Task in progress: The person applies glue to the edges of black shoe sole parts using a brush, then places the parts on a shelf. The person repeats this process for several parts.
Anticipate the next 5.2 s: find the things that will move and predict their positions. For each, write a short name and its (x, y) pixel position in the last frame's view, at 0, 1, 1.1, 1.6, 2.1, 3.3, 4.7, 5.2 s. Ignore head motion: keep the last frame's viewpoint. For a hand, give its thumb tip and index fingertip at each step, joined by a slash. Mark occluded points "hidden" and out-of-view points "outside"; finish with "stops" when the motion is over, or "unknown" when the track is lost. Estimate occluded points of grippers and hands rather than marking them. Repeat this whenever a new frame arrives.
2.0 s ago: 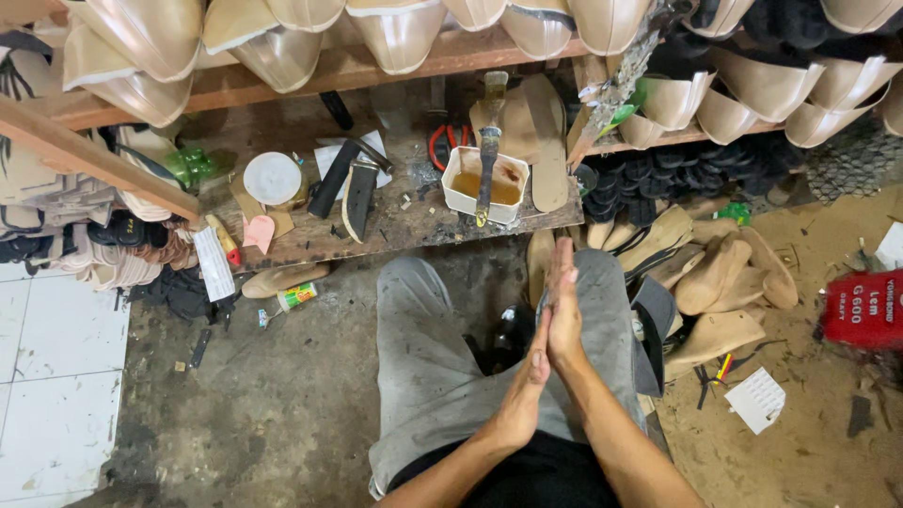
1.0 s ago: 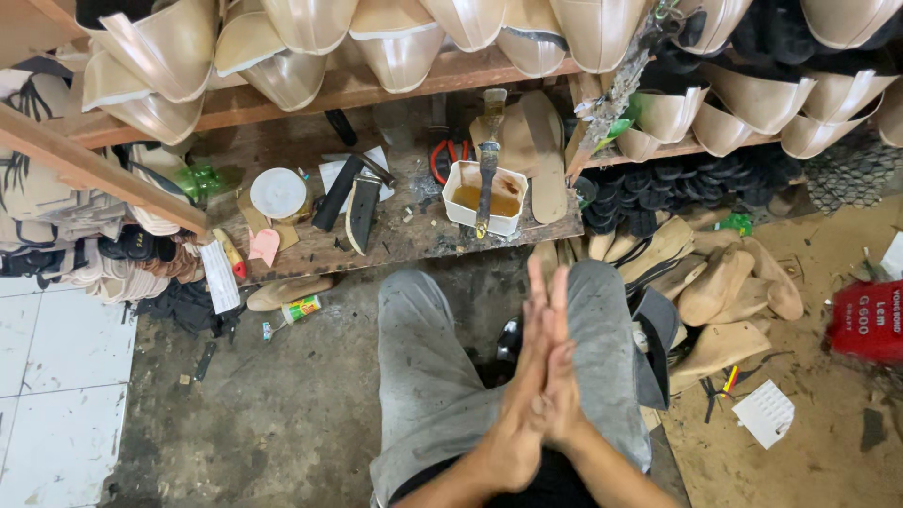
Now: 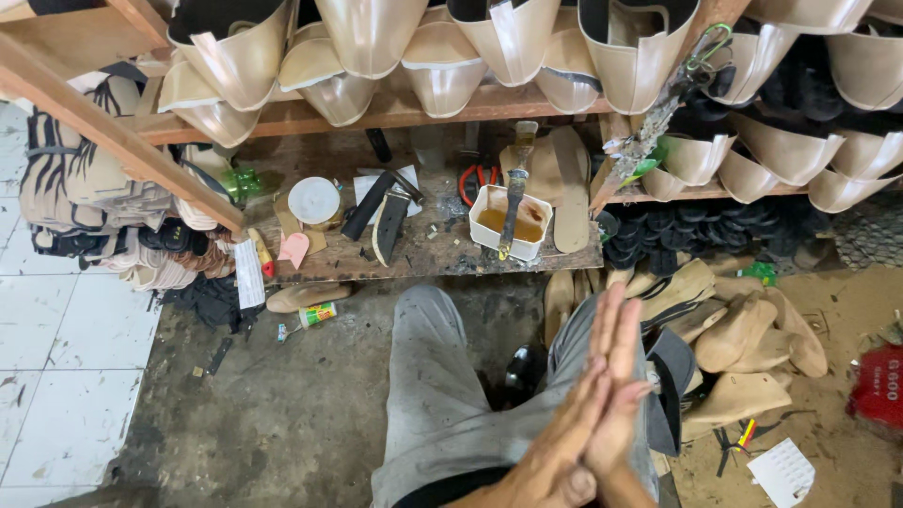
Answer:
white rectangular glue tub: (509, 222) (509, 222) (509, 222) (509, 222) (509, 222) (509, 222) (481, 230) (485, 232)
dark-handled glue brush: (511, 213) (511, 213) (511, 213) (511, 213) (511, 213) (511, 213) (511, 213) (481, 223)
left hand: (582, 468)/(598, 368) (504, 389)/(513, 362) (481, 390)/(480, 356) (466, 366)/(443, 321) (497, 349)/(472, 306) (489, 326)/(451, 284) (520, 260)/(474, 221) (525, 252)/(464, 220)
right hand: (644, 399)/(632, 310) (548, 366)/(566, 324) (526, 383)/(534, 343) (510, 369)/(516, 317) (516, 355)/(520, 309) (514, 347)/(529, 300) (514, 276)/(515, 234) (519, 233)/(503, 208)

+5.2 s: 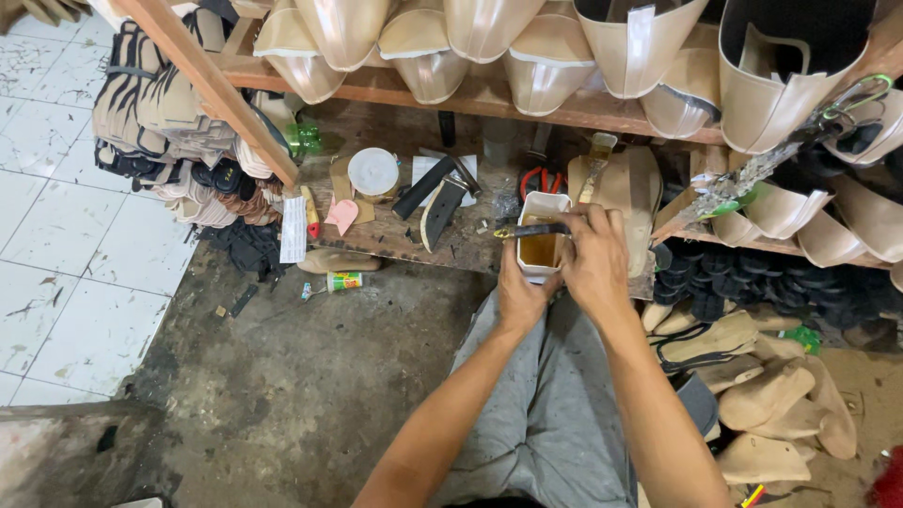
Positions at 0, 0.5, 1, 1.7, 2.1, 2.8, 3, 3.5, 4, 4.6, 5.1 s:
white rectangular glue tub: (542, 237) (539, 237) (544, 235) (535, 222) (541, 223) (543, 229) (539, 229) (535, 228) (527, 225) (416, 223) (306, 146)
dark-handled glue brush: (543, 229) (546, 208) (602, 283) (595, 265) (596, 246) (607, 247) (602, 246) (600, 244) (601, 244) (578, 257) (590, 257)
left hand: (573, 265)/(517, 220) (564, 269)/(514, 219) (561, 269)/(509, 222) (542, 251)/(498, 220) (544, 260)/(490, 220) (538, 258)/(496, 227) (536, 259)/(495, 230) (533, 262)/(494, 233) (528, 259)/(485, 235) (409, 259)/(358, 240) (309, 169)/(260, 157)
right hand: (573, 244)/(562, 216) (552, 224)/(553, 208) (589, 287)/(596, 270) (568, 266)/(583, 240) (552, 257)/(583, 220) (573, 253)/(601, 224) (577, 254)/(600, 224) (578, 257)/(599, 227) (578, 259)/(598, 230) (560, 269)/(566, 241) (570, 272)/(575, 243)

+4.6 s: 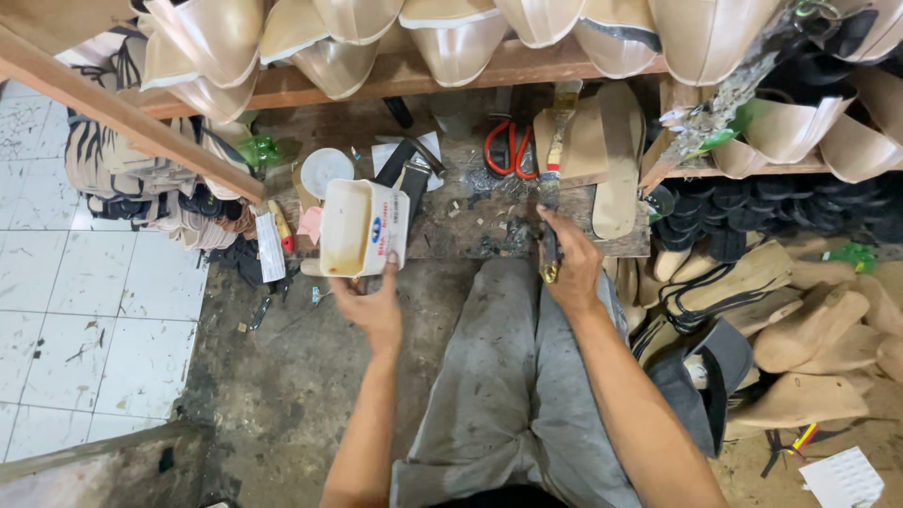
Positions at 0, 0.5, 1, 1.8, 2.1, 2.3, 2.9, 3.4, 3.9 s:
white rectangular glue tub: (363, 229) (240, 167) (271, 133) (264, 134) stops
dark-handled glue brush: (549, 229) (560, 229) (562, 231) (561, 230) (561, 229) (559, 230) (556, 224) (534, 217) (295, 148)
round jar with white lid: (326, 172) (326, 172) (326, 172) (331, 176) (331, 154) (326, 143) stops
left hand: (389, 255)/(335, 245) (272, 182)/(221, 181) (295, 127)/(249, 126) (361, 186)/(291, 156) (357, 157)/(296, 135) (354, 144)/(300, 120) (332, 174)/(324, 133) (531, 251)/(529, 228) (313, 163)/(311, 159)
right hand: (548, 236)/(546, 207) (559, 238)/(556, 207) (561, 238)/(557, 210) (561, 237)/(553, 209) (560, 236)/(553, 208) (559, 235)/(553, 206) (551, 235)/(550, 204) (535, 247)/(537, 196) (550, 234)/(560, 192)

